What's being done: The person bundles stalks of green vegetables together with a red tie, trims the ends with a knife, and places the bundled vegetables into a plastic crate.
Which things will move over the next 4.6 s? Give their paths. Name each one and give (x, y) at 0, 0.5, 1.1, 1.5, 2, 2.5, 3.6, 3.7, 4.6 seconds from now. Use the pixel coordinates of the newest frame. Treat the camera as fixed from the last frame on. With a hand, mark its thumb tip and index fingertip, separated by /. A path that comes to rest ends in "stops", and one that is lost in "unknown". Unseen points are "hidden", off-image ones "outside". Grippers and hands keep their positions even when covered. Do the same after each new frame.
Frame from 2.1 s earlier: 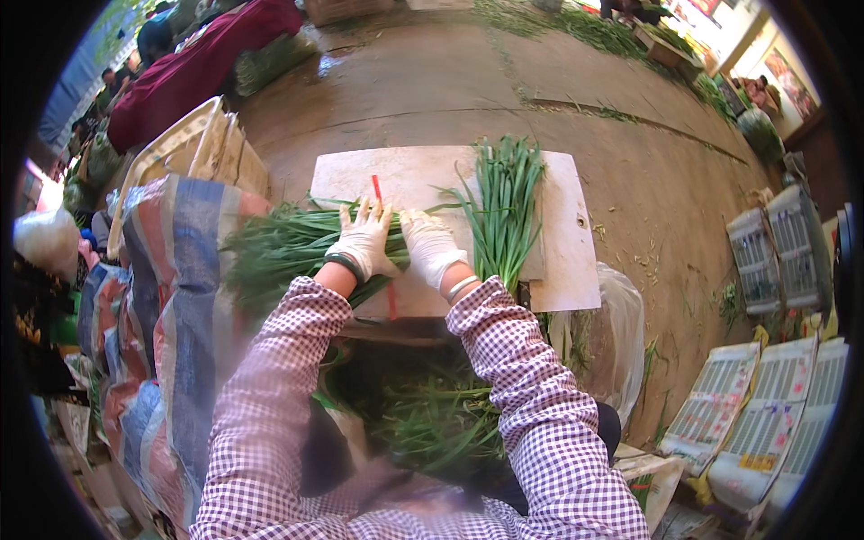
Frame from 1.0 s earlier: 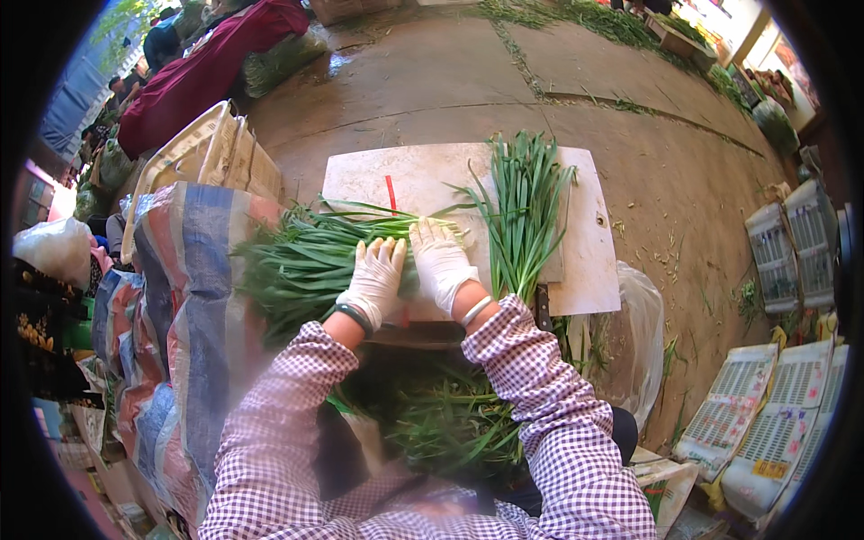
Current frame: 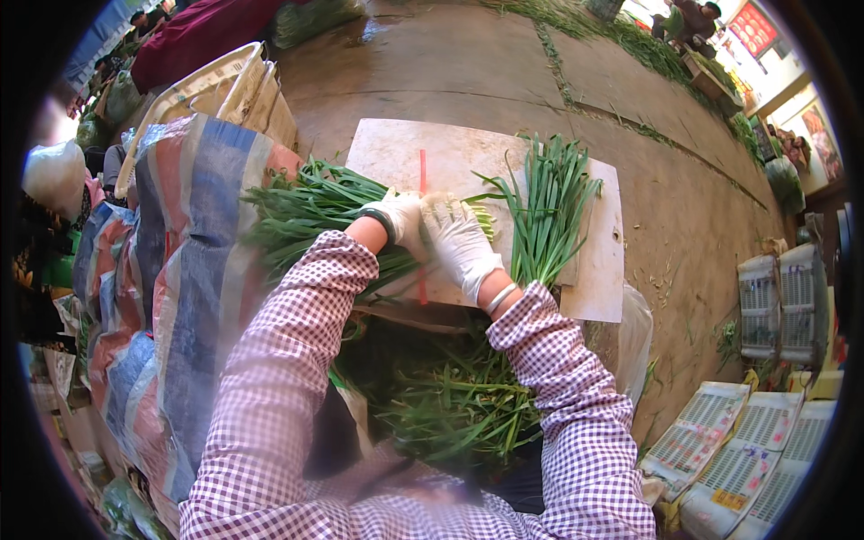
bunch of long green leafy stalks: (351, 216) (351, 215) (357, 221) (354, 221) (354, 224) (350, 222) (347, 237) stops
red tie strip: (423, 186) (423, 186) (423, 186) (423, 186) (423, 186) (417, 196) (432, 194) (437, 196) (430, 231)
left hand: (424, 261)/(433, 196) (422, 255)/(425, 204) (422, 249)/(424, 219) (424, 251)/(423, 218) (425, 253)/(420, 219) (423, 251)/(421, 215) (434, 243)/(425, 217) stops
right hand: (438, 235)/(428, 198) (439, 218)/(440, 203) (429, 228)/(432, 216) (443, 252)/(441, 230) (444, 287)/(442, 283) (429, 269)/(431, 265) (433, 172)/(433, 171) (438, 171)/(445, 172) (431, 227)/(431, 216)

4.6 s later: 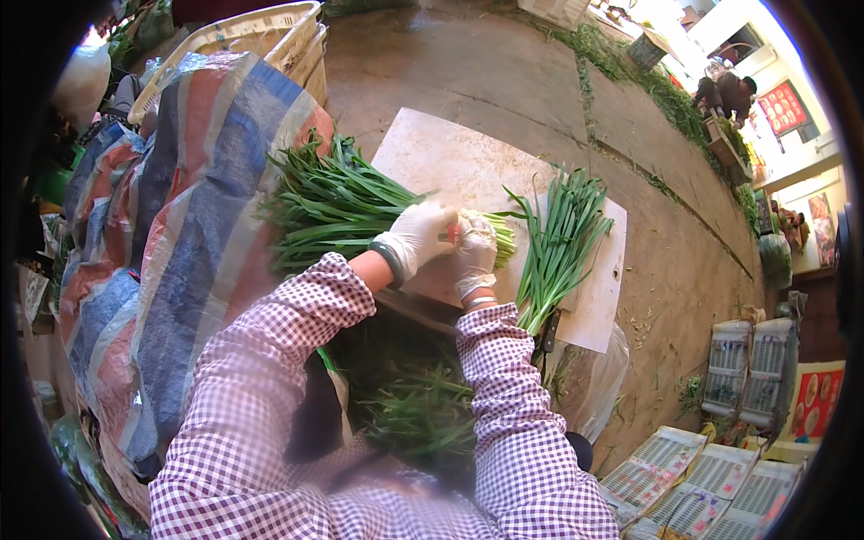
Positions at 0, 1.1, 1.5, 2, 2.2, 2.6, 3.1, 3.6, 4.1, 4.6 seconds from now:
bunch of long green leafy stalks: (378, 219) (380, 179) (380, 191) (379, 189) (378, 191) (370, 178) (372, 178) (375, 184) (360, 184) (366, 198)
red tie strip: (455, 231) (458, 213) (457, 214) (457, 210) (456, 214) (455, 213) (452, 228) (449, 239) stops
left hand: (452, 247)/(455, 221) (468, 187)/(463, 181) (465, 195)/(453, 195) (462, 195)/(455, 193) (462, 194)/(455, 192) (458, 191)/(457, 186) (460, 189)/(462, 186) (458, 201)/(459, 199) (479, 207)/(478, 204) (474, 178)/(466, 170)
right hand: (453, 227)/(455, 217) (466, 189)/(470, 193) (449, 236)/(470, 205) (457, 219)/(469, 204) (472, 196)/(476, 190) (463, 194)/(461, 190) (460, 204)/(458, 204) (453, 220)/(451, 218) (428, 226)/(418, 211) (443, 194)/(442, 188)

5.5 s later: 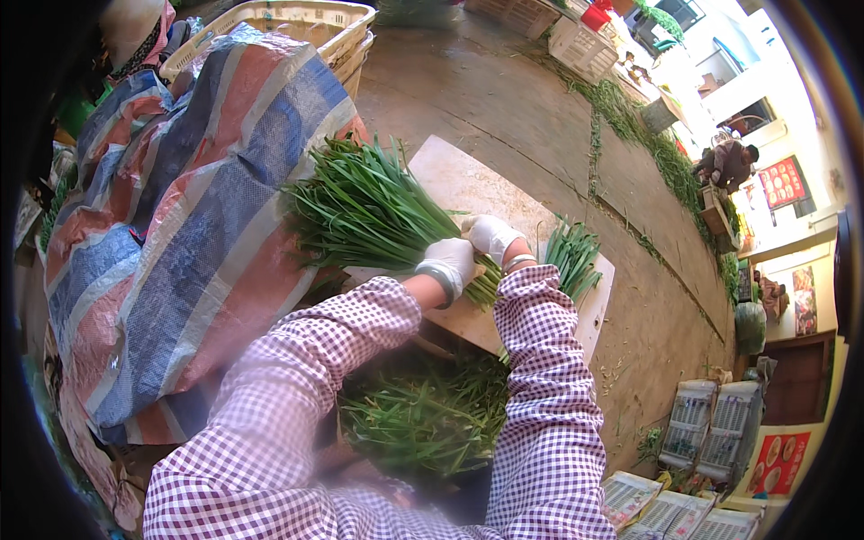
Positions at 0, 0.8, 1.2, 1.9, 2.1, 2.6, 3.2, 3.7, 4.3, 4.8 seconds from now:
red tie strip: hidden hidden hidden hidden (462, 247) (460, 247) (460, 246) (462, 245) (457, 248) (447, 260)
left hand: (483, 269)/(468, 260) (485, 261)/(470, 260) (480, 263)/(468, 262) (475, 266)/(459, 258) (475, 269)/(455, 259) (475, 268)/(455, 257) (464, 257)/(448, 255) (465, 252)/(452, 248) stops
right hand: (462, 232)/(459, 236) (472, 248)/(471, 243) (474, 255)/(475, 246) (457, 243)/(460, 248) (459, 250)/(464, 253) (453, 246)/(463, 247) (462, 239)/(466, 238) stops

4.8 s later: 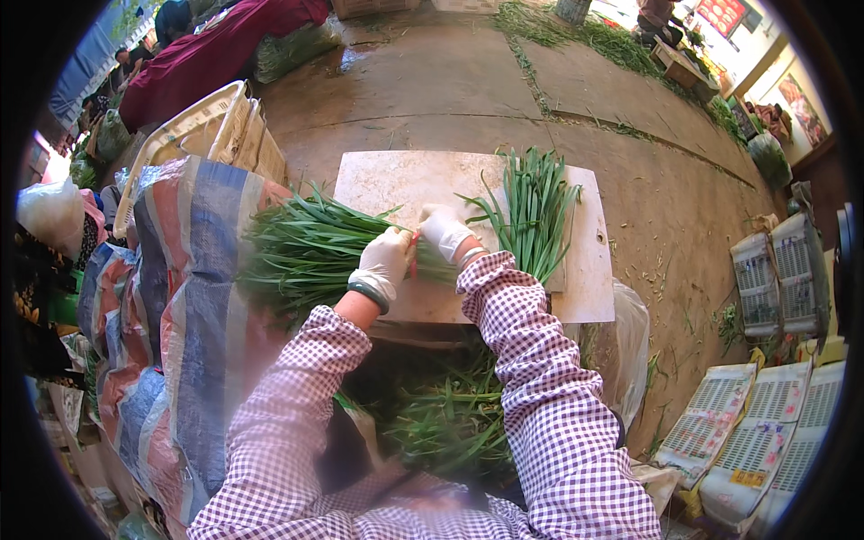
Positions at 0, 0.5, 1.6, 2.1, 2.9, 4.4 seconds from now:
bunch of long green leafy stalks: (344, 252) (339, 244) (346, 249) (340, 242) (345, 246) (348, 275)
black-handled cleaver: (555, 285) (555, 285) (555, 285) (555, 285) (555, 285) (607, 293)
left hand: (413, 243)/(408, 241) (406, 228)/(404, 229) (413, 250)/(407, 249) (413, 232)/(415, 232) (397, 268)/(402, 229) (419, 322)/(426, 248)
right hand: (420, 227)/(420, 224) (422, 240)/(422, 235) (419, 231)/(424, 226) (418, 246)/(421, 242) (446, 252)/(458, 214) (597, 321)/(606, 311)

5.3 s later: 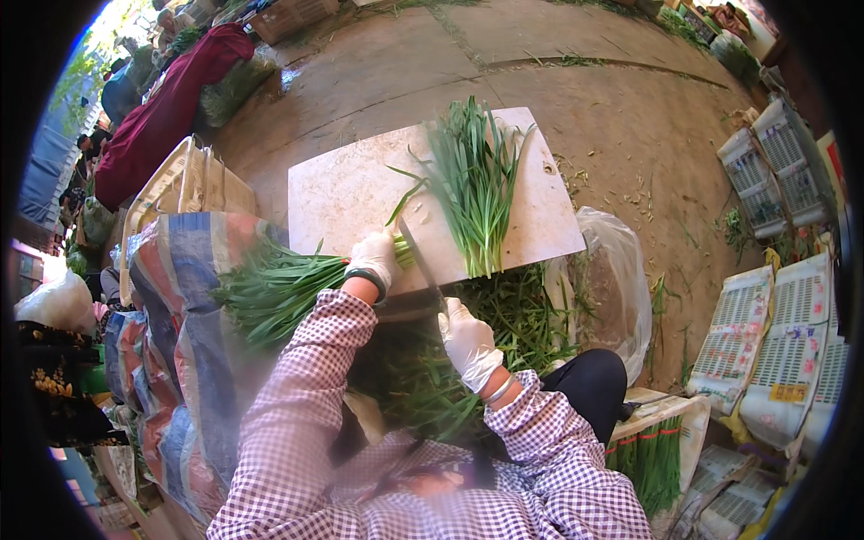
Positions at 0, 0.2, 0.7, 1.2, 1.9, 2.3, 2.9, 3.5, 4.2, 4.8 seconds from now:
bunch of long green leafy stalks: (313, 281) (314, 282) (315, 283) (315, 278) (308, 281) (302, 294) (320, 338) (344, 409) (440, 377) (440, 360)
red tie strip: hidden hidden hidden hidden (359, 272) (301, 295) (309, 357) (339, 432) (472, 423) (456, 439)
black-handled cleaver: (425, 270) (423, 272) (416, 259) (414, 251) (421, 243) (415, 251) (403, 282) (377, 348) hidden hidden
left hand: (400, 263)/(386, 239) (402, 262)/(388, 239) (398, 262)/(387, 239) (394, 261)/(389, 242) (380, 290)/(358, 246) (339, 298)/(308, 251) (360, 364)/(318, 307) (387, 427)/(346, 393) (436, 437)/(442, 421) (416, 371)/(442, 362)
right hand: (441, 313)/(448, 304) (437, 316)/(446, 306) (434, 295)/(437, 287) (419, 280)/(426, 271) (429, 283)/(442, 267) (419, 279)/(429, 256) (384, 379)/(389, 359) (483, 392)/(483, 386) (469, 390)/(448, 376) (479, 408)/(488, 378)

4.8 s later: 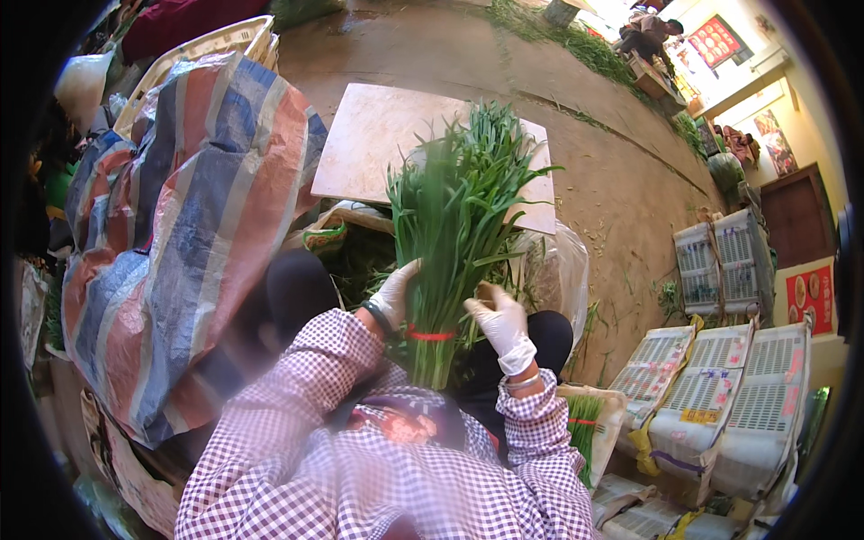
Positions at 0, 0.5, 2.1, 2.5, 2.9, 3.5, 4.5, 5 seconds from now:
red tie strip: (431, 336) (437, 342) (433, 349) (435, 354) stops
right hand: (463, 306)/(474, 287) (430, 286)/(426, 281) (481, 277)/(490, 265) (472, 295)/(491, 264) (481, 289)/(493, 265) (468, 295)/(470, 285) (463, 277)/(468, 269) (520, 245)/(522, 246)

